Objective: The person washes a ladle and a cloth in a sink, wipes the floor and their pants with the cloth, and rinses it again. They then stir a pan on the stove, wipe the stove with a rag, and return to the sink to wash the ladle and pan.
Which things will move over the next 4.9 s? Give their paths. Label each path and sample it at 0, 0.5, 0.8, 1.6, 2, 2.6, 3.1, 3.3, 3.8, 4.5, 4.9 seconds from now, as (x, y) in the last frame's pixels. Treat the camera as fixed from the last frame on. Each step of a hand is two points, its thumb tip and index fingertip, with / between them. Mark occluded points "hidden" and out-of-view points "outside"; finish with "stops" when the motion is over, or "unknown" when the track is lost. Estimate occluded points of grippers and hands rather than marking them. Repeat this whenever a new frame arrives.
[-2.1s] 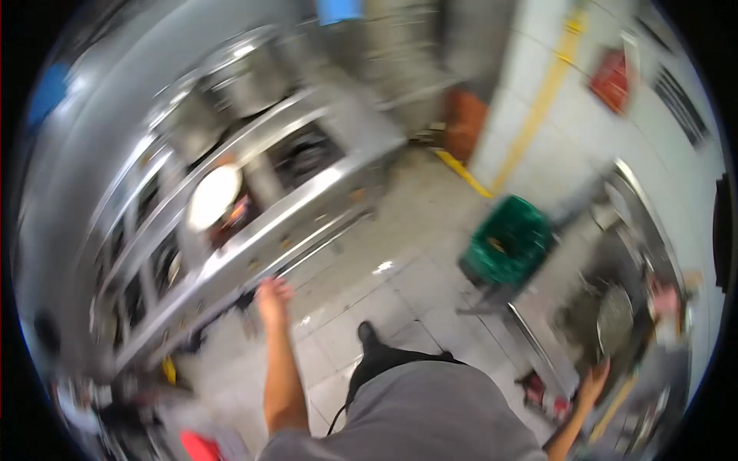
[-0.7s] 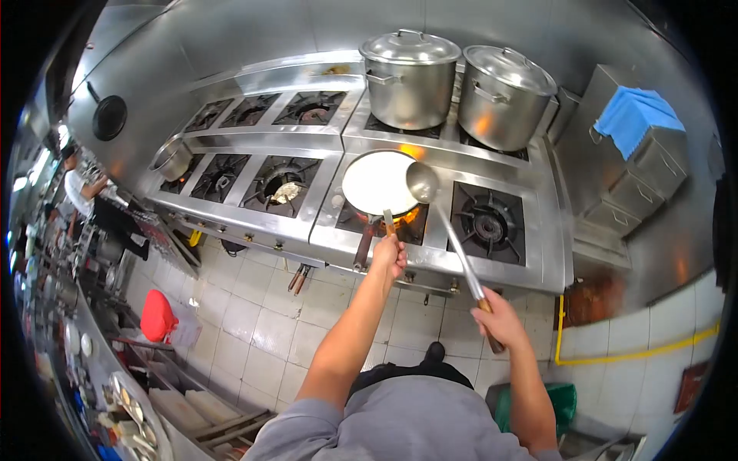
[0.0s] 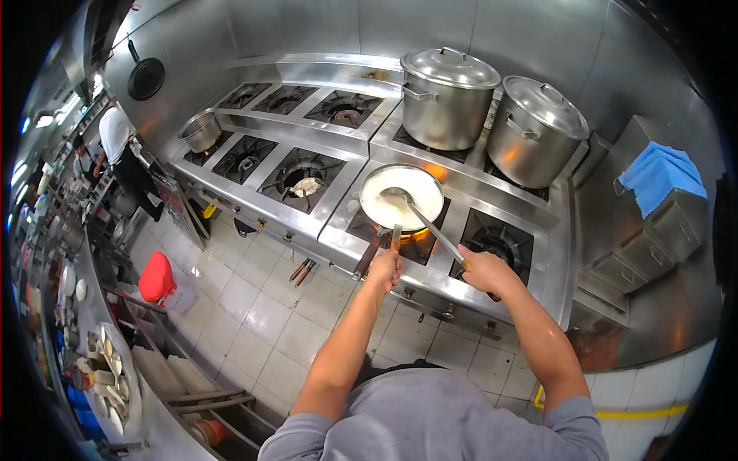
long steel ladle: (438, 234) (427, 231) (426, 238) (436, 228) (436, 233) (456, 227) (453, 229) (445, 234) (443, 237) (423, 231) (431, 239)
mesh strainer with wooden handle: (398, 217) (399, 209) (399, 213) (398, 200) (398, 210) (396, 176) (393, 179) (389, 192) (398, 209) stops
right hand: (470, 271)/(463, 244) (451, 262)/(449, 236) (462, 286)/(462, 255) (460, 265)/(461, 238) (461, 288)/(465, 259) (469, 292)/(476, 262) (461, 280)/(467, 252) (449, 274)/(455, 248) (460, 281)/(463, 254) (457, 275)/(457, 244) (445, 299)/(453, 283)

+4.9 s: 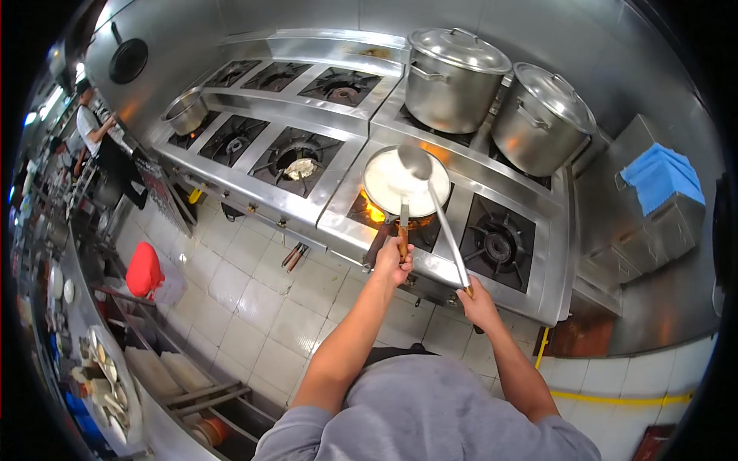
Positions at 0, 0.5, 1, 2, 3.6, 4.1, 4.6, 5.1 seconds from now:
long steel ladle: (446, 229) (474, 234) (544, 290) (521, 326) (533, 299) stops
pan with dark wooden handle: (406, 182) (406, 182) (406, 182) (406, 182) (406, 182) (449, 297) (488, 443) outside
mesh strainer with wooden handle: (405, 195) (404, 199) (404, 199) (404, 199) hidden hidden hidden outside
left hand: (400, 236)/(405, 239) (396, 243)/(406, 247) (358, 310)/(354, 310) (361, 257)/(365, 258) unknown
right hand: (458, 291)/(465, 274) (466, 294)/(468, 298) (524, 319)/(524, 321) (502, 353)/(499, 358) unknown

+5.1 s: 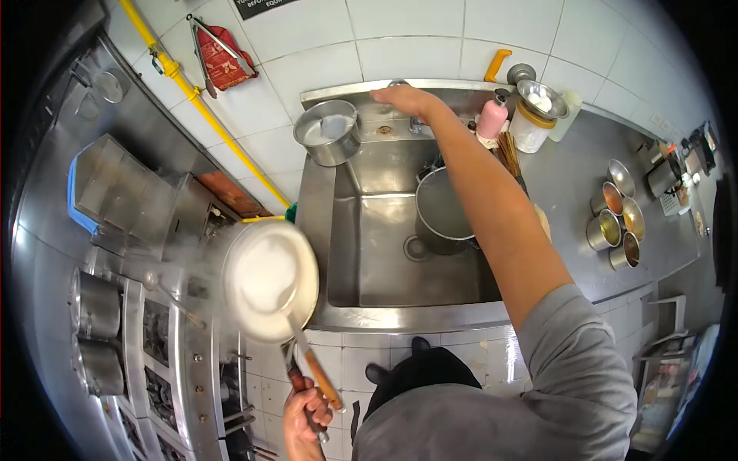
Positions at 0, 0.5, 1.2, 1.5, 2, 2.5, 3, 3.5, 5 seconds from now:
pan with dark wooden handle: (270, 281) (422, 214) (454, 199) (451, 191) stops
mesh strainer with wooden handle: (269, 277) (427, 203) (458, 195) (419, 227) hidden hidden hidden hidden hidden
beige cloth: (542, 221) (542, 221) (569, 283) (435, 429) (206, 459) (186, 460) (159, 429) (152, 424) (135, 394)
left hand: (312, 388)/(307, 385) (430, 316)/(423, 314) (457, 263)/(452, 268) (435, 318)/(418, 281) (229, 433)/(233, 423) outside outside outside outside
right hand: (380, 92)/(380, 91) (558, 237)/(559, 229) (574, 265)/(575, 257) (593, 223)/(572, 206) (233, 427)/(217, 416) (184, 456)/(178, 460) (170, 432)/(165, 429) (161, 425)/(160, 423) (134, 391)/(134, 394)

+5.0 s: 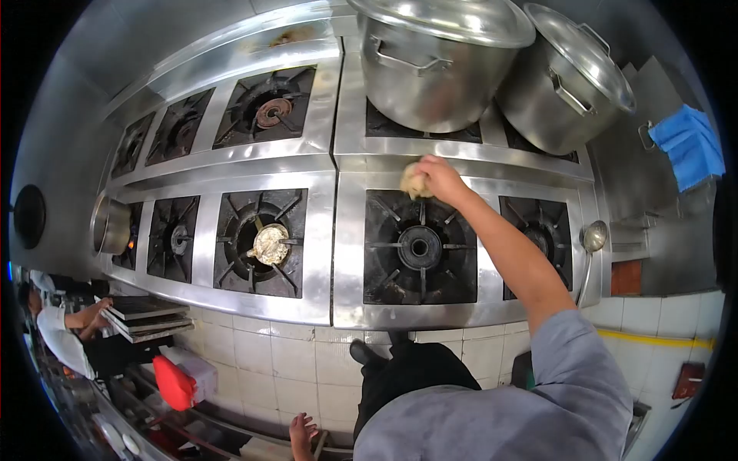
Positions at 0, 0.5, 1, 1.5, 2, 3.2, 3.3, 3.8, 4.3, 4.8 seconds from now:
long steel ladle: (587, 272) (587, 272) (587, 272) (587, 272) (587, 272) (587, 272) (587, 272) (587, 272) (575, 291) (589, 437)
beige cloth: (415, 181) (484, 198) (513, 225) (391, 181) (351, 268) (509, 325) (543, 315) (488, 425) outside outside
left hand: (301, 411)/(305, 411) (303, 411)/(308, 413) (304, 400)/(308, 400) (308, 431)/(312, 432) (314, 417)/(318, 416) (310, 402)/(308, 398) (320, 404)/(317, 400) (473, 399)/(465, 392) (573, 340)/(572, 340) (572, 460)/(574, 456)
right hand: (420, 178)/(411, 175) (491, 215)/(487, 208) (522, 223)/(521, 218) (393, 177)/(389, 171) (340, 288)/(336, 285) (512, 320)/(507, 315) (546, 312)/(545, 309) (500, 418)/(498, 420) outside outside

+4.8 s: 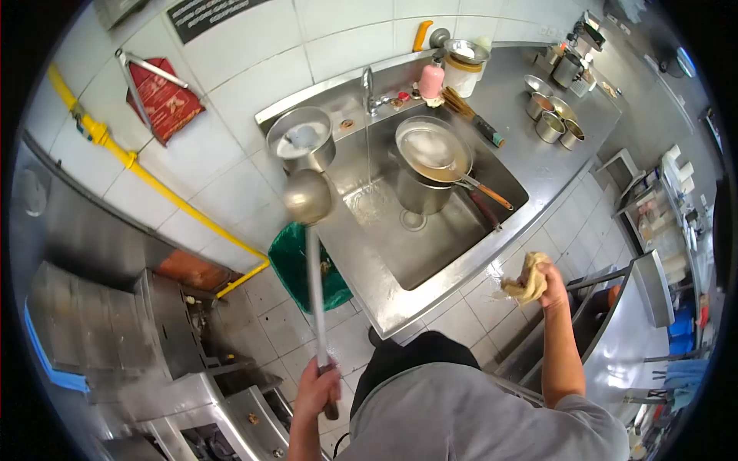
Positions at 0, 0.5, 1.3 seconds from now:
long steel ladle: (315, 288) (385, 219) (385, 199)
beige cloth: (527, 280) (573, 168) (545, 137)
left hand: (337, 370)/(333, 363) (403, 249)/(400, 249) (414, 242)/(400, 228)
right hand: (539, 263)/(527, 262) (581, 160)/(571, 144) (550, 119)/(540, 124)

